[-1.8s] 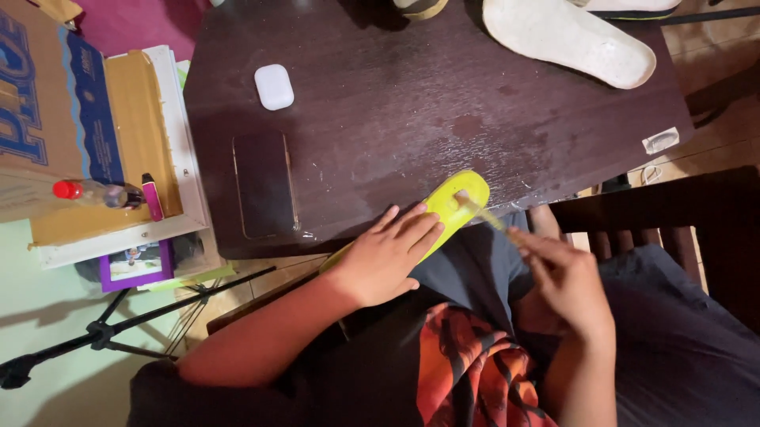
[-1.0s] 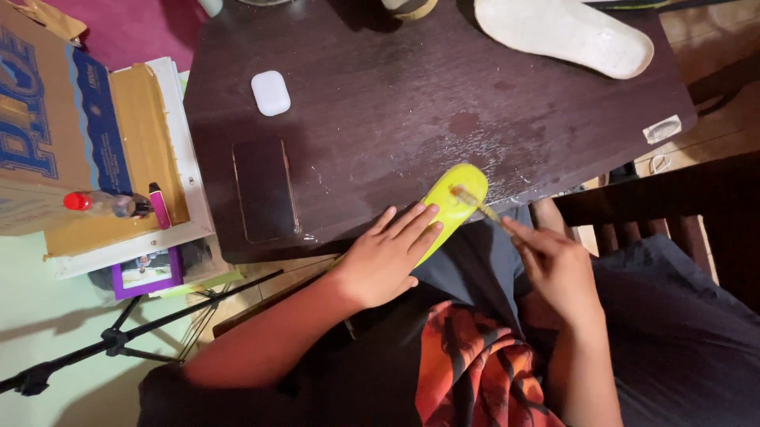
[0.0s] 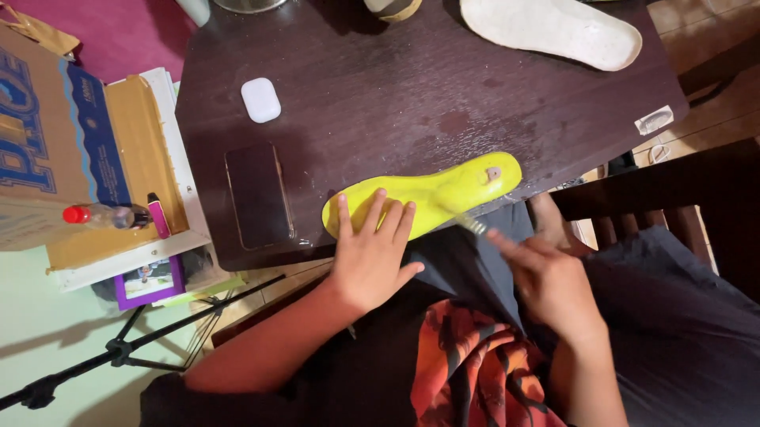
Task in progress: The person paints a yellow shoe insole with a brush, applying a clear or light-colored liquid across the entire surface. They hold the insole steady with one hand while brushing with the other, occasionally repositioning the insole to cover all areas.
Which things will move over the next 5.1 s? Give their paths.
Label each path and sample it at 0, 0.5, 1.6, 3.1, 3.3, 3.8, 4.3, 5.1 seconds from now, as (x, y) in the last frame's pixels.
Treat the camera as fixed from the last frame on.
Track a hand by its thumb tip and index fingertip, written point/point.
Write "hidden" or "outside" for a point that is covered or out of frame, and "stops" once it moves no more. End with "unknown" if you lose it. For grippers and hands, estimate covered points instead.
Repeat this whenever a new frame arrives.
yellow shoe insole: (423, 198) (419, 197) (419, 189) (385, 176) (373, 171) (377, 172) (376, 171) (372, 186)
yellow toothbrush: (474, 225) (547, 197) (507, 204) (499, 217) (475, 216) (464, 228) (460, 215) (501, 199)
left hand: (420, 267)/(411, 206) (381, 239)/(404, 207) (376, 237)/(403, 205) (402, 220)/(382, 171) (414, 231)/(411, 189) (403, 248)/(410, 206) (399, 251)/(413, 202) (420, 257)/(430, 207)
right hand: (511, 263)/(493, 240) (576, 219)/(572, 220) (555, 236)/(529, 211) (533, 250)/(522, 229) (503, 242)/(493, 227) (493, 259)/(469, 234) (491, 253)/(472, 228) (523, 238)/(508, 212)

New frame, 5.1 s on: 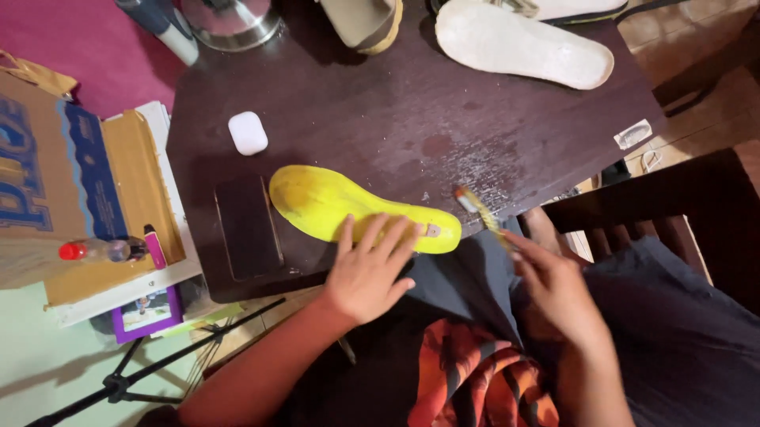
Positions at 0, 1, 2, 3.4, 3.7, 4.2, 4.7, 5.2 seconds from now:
yellow shoe insole: (361, 213) (376, 219) (379, 227) (400, 222) (398, 225) (412, 224) (436, 218) (444, 217)
yellow toothbrush: (489, 221) (494, 247) (511, 222) (470, 226) (447, 242) (485, 230) stops
left hand: (412, 282)/(419, 232) (436, 284)/(440, 232) (431, 280)/(430, 225) (421, 294)/(435, 236) (413, 298)/(430, 240) (403, 299)/(416, 240) (400, 304)/(401, 242) (405, 308)/(409, 246)
right hand: (514, 259)/(497, 233) (506, 292)/(501, 269) (520, 271)/(522, 245) (492, 264)/(486, 239) (465, 283)/(457, 259) (494, 265)/(492, 235) (501, 265)/(497, 240) (506, 263)/(500, 250)

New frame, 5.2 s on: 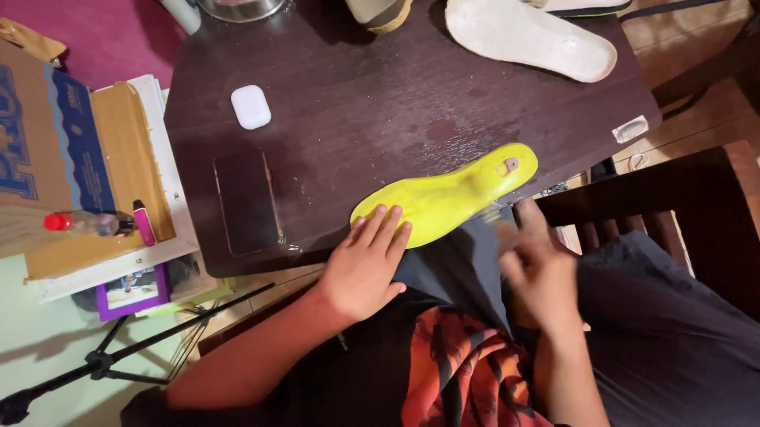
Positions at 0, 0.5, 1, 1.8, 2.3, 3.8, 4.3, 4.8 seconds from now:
yellow shoe insole: (444, 198) (445, 197) (492, 177) (471, 187) stops
yellow toothbrush: (490, 211) (433, 244) (490, 208) (479, 217) (414, 237) (455, 229) (439, 240) (492, 215)
right hand: (503, 244)/(498, 230) (450, 279)/(442, 258) (500, 250)/(499, 224) (449, 280)/(438, 257) (437, 280)/(426, 255) (490, 262)/(484, 236) (468, 284)/(455, 257) (511, 260)/(501, 228)

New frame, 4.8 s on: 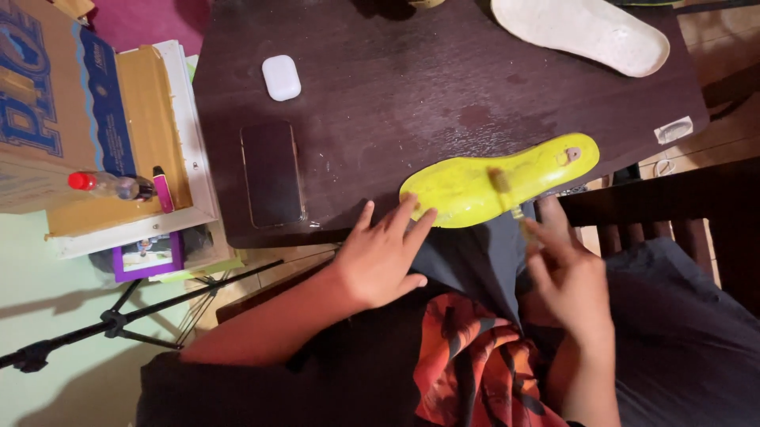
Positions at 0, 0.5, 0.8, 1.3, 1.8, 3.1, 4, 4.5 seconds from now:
yellow shoe insole: (499, 184) (498, 185) (500, 186) (499, 184) (496, 184) (457, 188) (456, 186) (448, 180)
yellow toothbrush: (517, 211) (472, 232) (461, 238) (491, 224) (478, 217) (542, 202) (556, 215) (537, 212)
left hand: (421, 282)/(430, 212) (421, 259)/(426, 182) (415, 258)/(426, 180) (417, 261)/(432, 192) (418, 263)/(434, 213) (418, 258)/(414, 197) (412, 266)/(423, 204) (410, 253)/(415, 199)
right hand: (531, 259)/(525, 225) (505, 270)/(494, 248) (491, 270)/(476, 253) (531, 251)/(513, 227) (516, 241)/(495, 216) (574, 244)/(556, 212) (587, 244)/(579, 225) (562, 249)/(555, 225)

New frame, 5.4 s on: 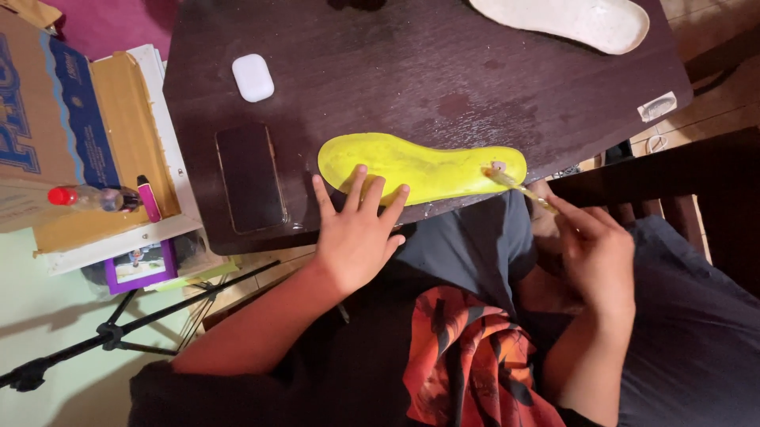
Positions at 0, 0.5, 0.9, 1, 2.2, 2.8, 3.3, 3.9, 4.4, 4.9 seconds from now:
yellow shoe insole: (420, 171) (402, 161) (391, 163) (382, 159) (392, 163) (391, 160) stops
yellow toothbrush: (527, 193) (530, 206) (488, 224) (484, 216) (494, 223) (450, 202) (483, 221) (464, 201) (484, 218) (490, 219)
left hand: (403, 239)/(405, 189) (398, 224)/(394, 172) (412, 247)/(420, 202) (409, 243)/(413, 196) (406, 257)/(424, 203) (404, 259)/(425, 201) stops
right hand: (561, 218)/(552, 196) (573, 243)/(553, 216) (530, 262)/(515, 235) (515, 250)/(506, 231) (529, 257)/(516, 232) (483, 241)/(468, 209) (520, 259)/(506, 231) (494, 236)/(484, 209) (515, 254)/(503, 234) (520, 255)/(509, 233)

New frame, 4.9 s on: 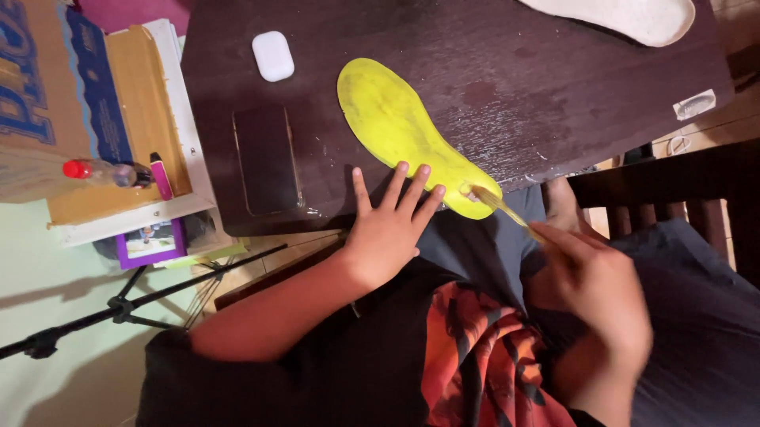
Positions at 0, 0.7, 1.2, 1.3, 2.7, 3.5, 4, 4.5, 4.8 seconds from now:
yellow toothbrush: (512, 213) (497, 150) (538, 181) (528, 204) (504, 151) (535, 168) (457, 170) (520, 211) (491, 218)
right hand: (541, 251)/(530, 228) (484, 182)/(502, 186) (534, 227)/(555, 207) (514, 232)/(531, 216) (489, 190)/(518, 193) (499, 196)/(522, 191) (496, 199)/(496, 171) (535, 242)/(530, 223) (514, 249)/(502, 233)

